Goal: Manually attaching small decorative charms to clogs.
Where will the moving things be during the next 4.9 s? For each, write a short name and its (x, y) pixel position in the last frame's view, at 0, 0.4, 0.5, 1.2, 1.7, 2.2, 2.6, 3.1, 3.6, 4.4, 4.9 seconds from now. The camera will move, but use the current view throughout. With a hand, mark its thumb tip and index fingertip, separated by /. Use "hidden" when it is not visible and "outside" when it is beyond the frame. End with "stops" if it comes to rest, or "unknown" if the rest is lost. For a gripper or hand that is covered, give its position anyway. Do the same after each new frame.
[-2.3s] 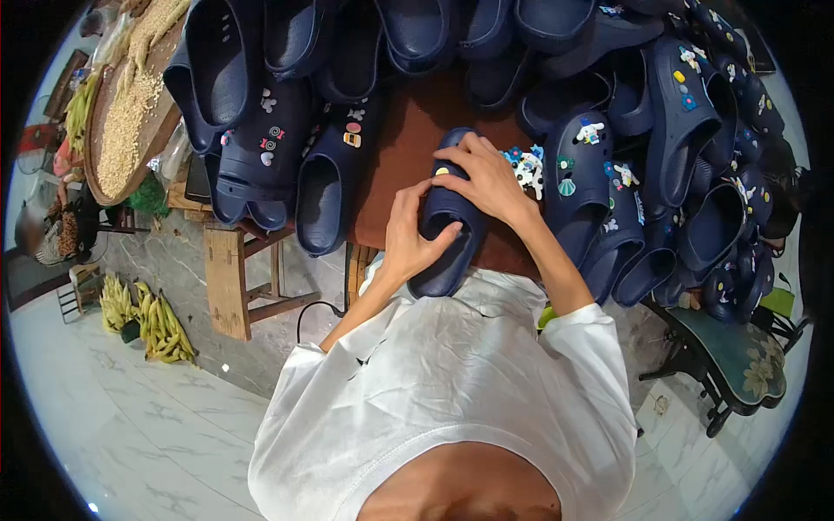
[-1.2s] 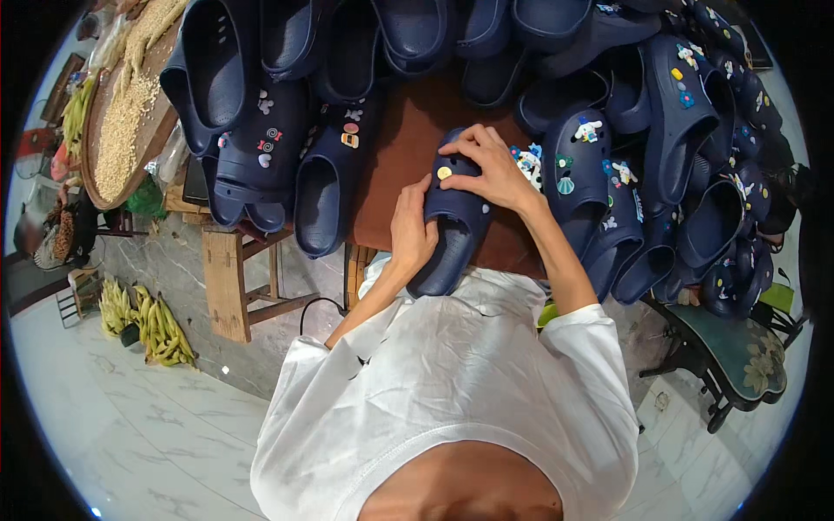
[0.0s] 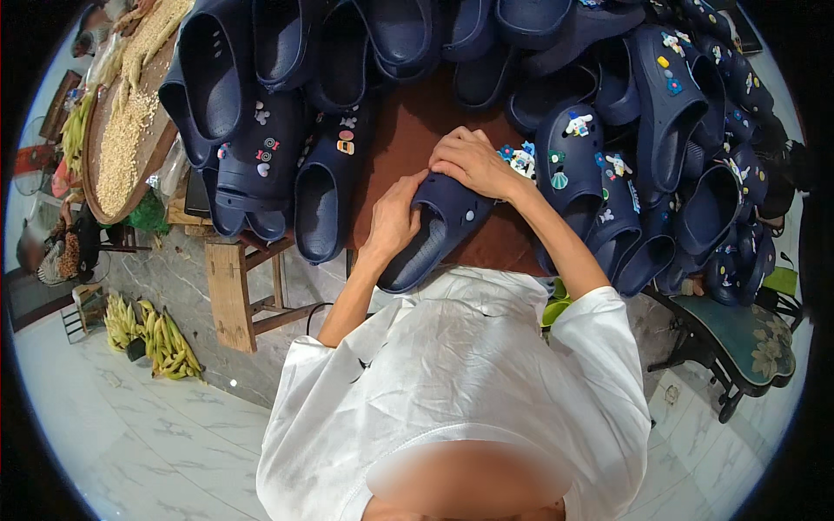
navy clog: (440, 219) (439, 212) (435, 207) (434, 205) (434, 204) (429, 201) (428, 200) (388, 179) (403, 190) stops
navy clog: (401, 23) (401, 23) (401, 23) (401, 23) (401, 23) (401, 23) (401, 23) (401, 23) (401, 23) outside outside
left hand: (416, 206)/(426, 173) (408, 210)/(416, 173) (405, 211)/(408, 172) (457, 209)/(452, 206) (445, 211)/(438, 220) (456, 209)/(444, 199) (447, 203)/(443, 198) (407, 182)/(401, 178) (410, 117)/(400, 101) (320, 28)/(361, 32) (305, 29)/(341, 24)
right hand: (434, 169)/(436, 165) (483, 137)/(482, 135) (496, 149)/(496, 139) (461, 207)/(469, 184) (453, 197)/(455, 179) (501, 166)/(504, 156) (482, 196)/(488, 177) (453, 147)/(456, 129) (462, 75)/(467, 68) (438, 73)/(446, 66) (401, 73)/(415, 73)

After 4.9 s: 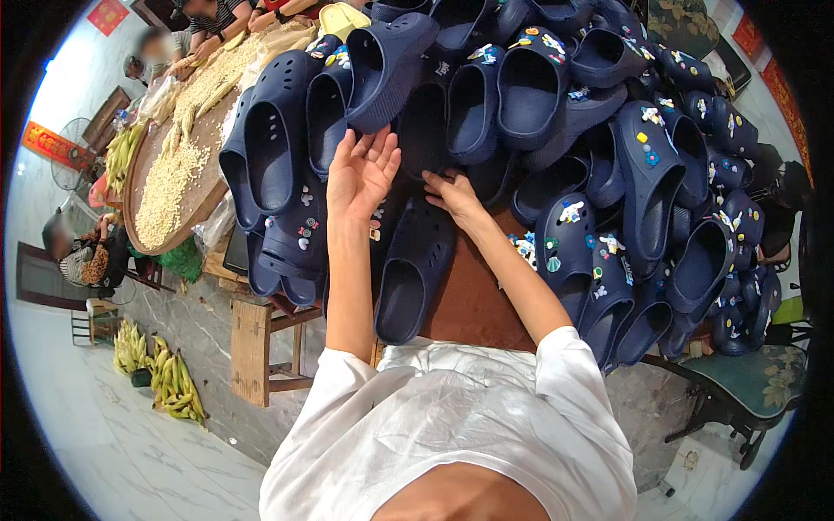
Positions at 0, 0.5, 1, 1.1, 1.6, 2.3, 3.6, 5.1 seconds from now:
navy clog with yellow smiley charm: hidden hidden hidden hidden hidden hidden (471, 213) (480, 287)
navy clog: (387, 69) (402, 73) (432, 147) stops
navy clog: (424, 130) (434, 135) (431, 156) (432, 161) (432, 158) (428, 147) (428, 131) (486, 146)
left hand: (347, 130)/(375, 128) (377, 132)/(391, 135) (410, 173)/(403, 164) (418, 183)/(401, 170) (400, 162)/(418, 166) (385, 177)/(411, 185) (378, 180)/(425, 169) (477, 294)/(471, 262)
right hand: (422, 172)/(435, 170) (426, 173)/(434, 178) (440, 182)/(439, 180) (443, 180)/(442, 180) (461, 176)/(452, 176) (440, 168)/(446, 158) (482, 243)/(506, 234) (478, 359)/(495, 341)

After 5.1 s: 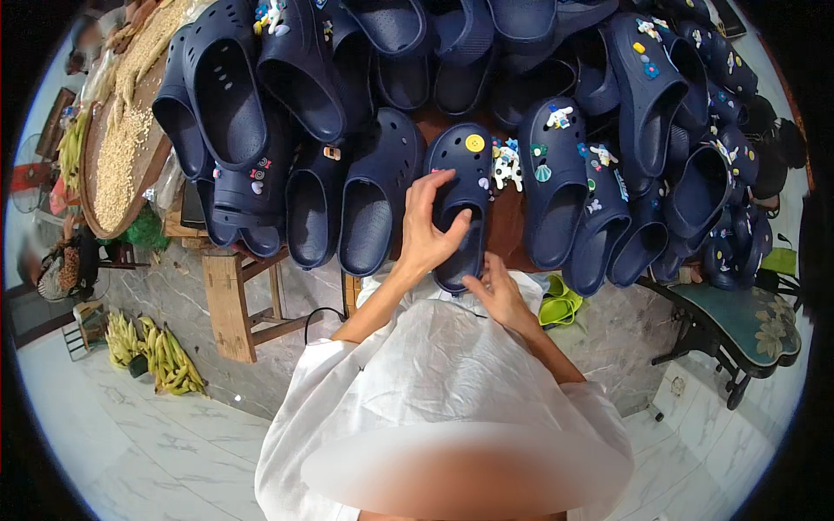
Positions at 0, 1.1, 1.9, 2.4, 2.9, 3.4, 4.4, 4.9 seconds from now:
left hand: (458, 210)/(449, 173) (444, 224)/(457, 198) (453, 225)/(461, 206) (451, 225)/(463, 209) (453, 228)/(465, 211) (449, 230)/(465, 216) (450, 228)/(466, 212) (452, 227)/(471, 208)
right hand: (464, 281)/(481, 261) (491, 188)/(494, 185) (485, 162)/(502, 155) (474, 153)/(490, 147) (464, 155)/(487, 151) (474, 156)/(488, 151) (474, 152)/(491, 157) (476, 159)/(487, 167)

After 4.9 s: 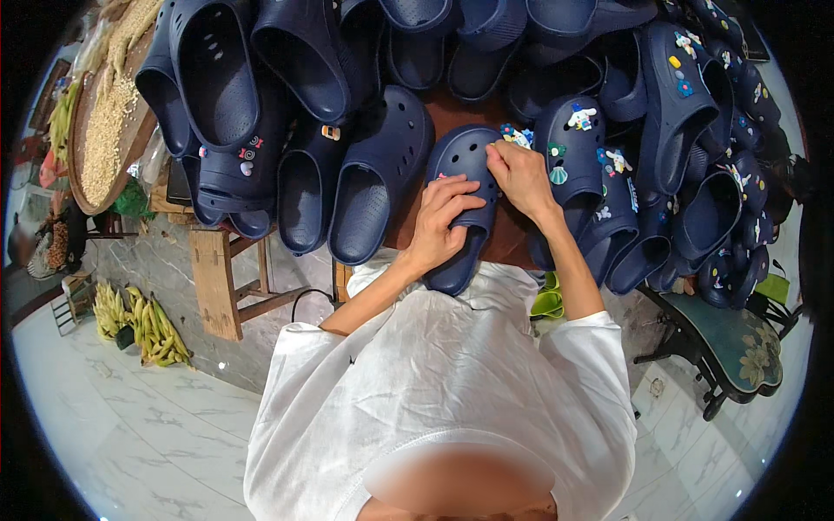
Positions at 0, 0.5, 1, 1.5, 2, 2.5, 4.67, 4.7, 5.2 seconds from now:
navy clog with yellow smiley charm: (461, 201) (463, 200) (461, 198) (465, 212) (467, 202) (469, 208) (413, 184) (413, 184) (449, 209)
left hand: (455, 220)/(478, 203) (454, 223)/(479, 206) (448, 229)/(461, 212) (439, 237)/(437, 217) (435, 190)/(459, 193) (434, 210)/(450, 200) (449, 186)/(444, 176) (457, 190)/(450, 180) (491, 232)/(493, 223)
right hand: (487, 151)/(498, 160) (499, 145)/(503, 163) (494, 147)/(499, 151) (436, 184)/(445, 167) (437, 177)/(440, 166) (442, 190)/(454, 170) (488, 148)/(491, 133) (485, 147)/(485, 133) (520, 152)/(505, 156)

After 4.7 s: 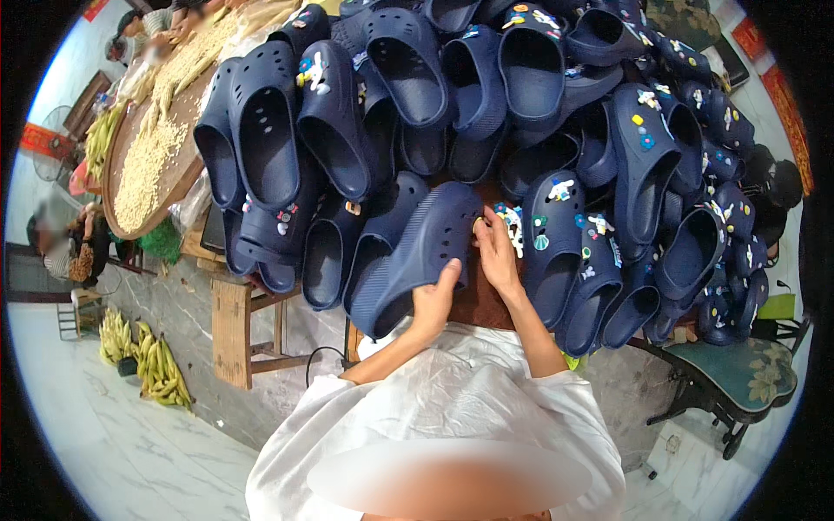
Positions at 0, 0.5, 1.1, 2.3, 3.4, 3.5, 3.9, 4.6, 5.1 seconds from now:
navy clog with yellow smiley charm: (420, 255) (448, 278) (433, 267) (467, 181) (468, 37) stops
navy clog with colorful charms: (530, 64) (530, 64) (530, 64) (530, 64) (530, 64) (530, 64) (530, 64) (542, 52) (543, 48)
yellow smiley charm: (477, 224) (478, 228) (479, 231) outside stops
left hand: (454, 259)/(450, 252) (485, 296)/(487, 289) (452, 266)/(449, 253) (426, 259)/(460, 241) (447, 229)/(451, 209) (452, 204)/(454, 186) (486, 137)/(490, 139) (484, 86)/(501, 96) (470, 84)/(499, 88)
right hand: (481, 224)/(483, 212) (511, 227)/(499, 232) (492, 228)/(495, 223) (466, 268)/(484, 232) (521, 81)/(527, 71) (525, 115)/(531, 106) (534, 132)/(547, 133) (532, 124)/(560, 119) (529, 117)/(578, 115)

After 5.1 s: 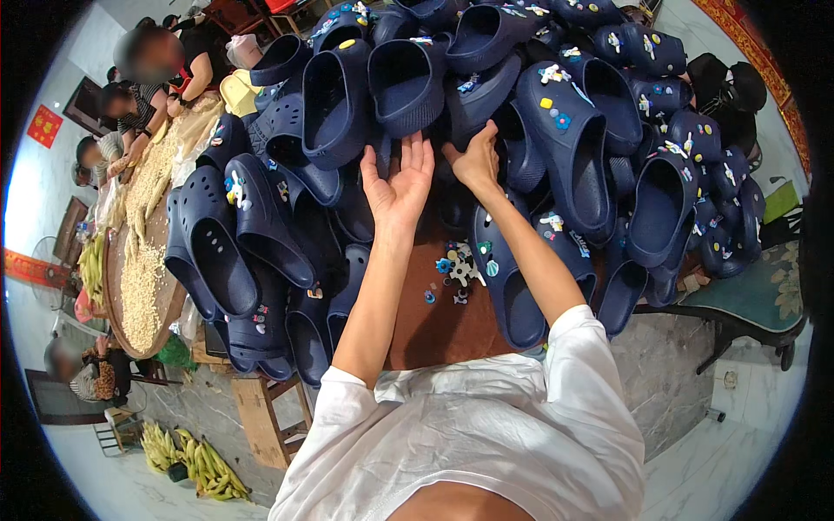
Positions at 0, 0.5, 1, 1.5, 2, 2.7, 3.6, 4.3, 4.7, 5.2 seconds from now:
navy clog with Alice charm: (482, 98) (473, 160) (484, 243) (439, 321) (419, 320) (419, 318) (416, 323) (431, 319) stops
navy clog with colorful charms: (407, 85) (404, 86) (394, 93) (401, 133) stops
blue Alice name charm: (468, 85) (468, 85) (468, 85) (468, 85) (468, 85) (468, 85) (413, 306) (418, 288) (411, 285) (404, 284)
left hand: (365, 148)/(400, 134) (369, 146)/(404, 132) (380, 148)/(410, 142) (380, 180)/(404, 174) (412, 279)/(398, 250) (437, 318)/(396, 263) (435, 303)/(426, 288) (407, 291)/(410, 284) (424, 286)/(402, 279) (405, 294)/(398, 285)
right hand: (443, 147)/(492, 122) (486, 175)/(517, 147) (522, 276)/(537, 227) (489, 364)/(493, 315) (453, 370)/(465, 325) (461, 304)/(471, 268) (428, 274)/(419, 261) (417, 267)/(418, 251) (408, 260)/(420, 258) (411, 257)/(420, 259)

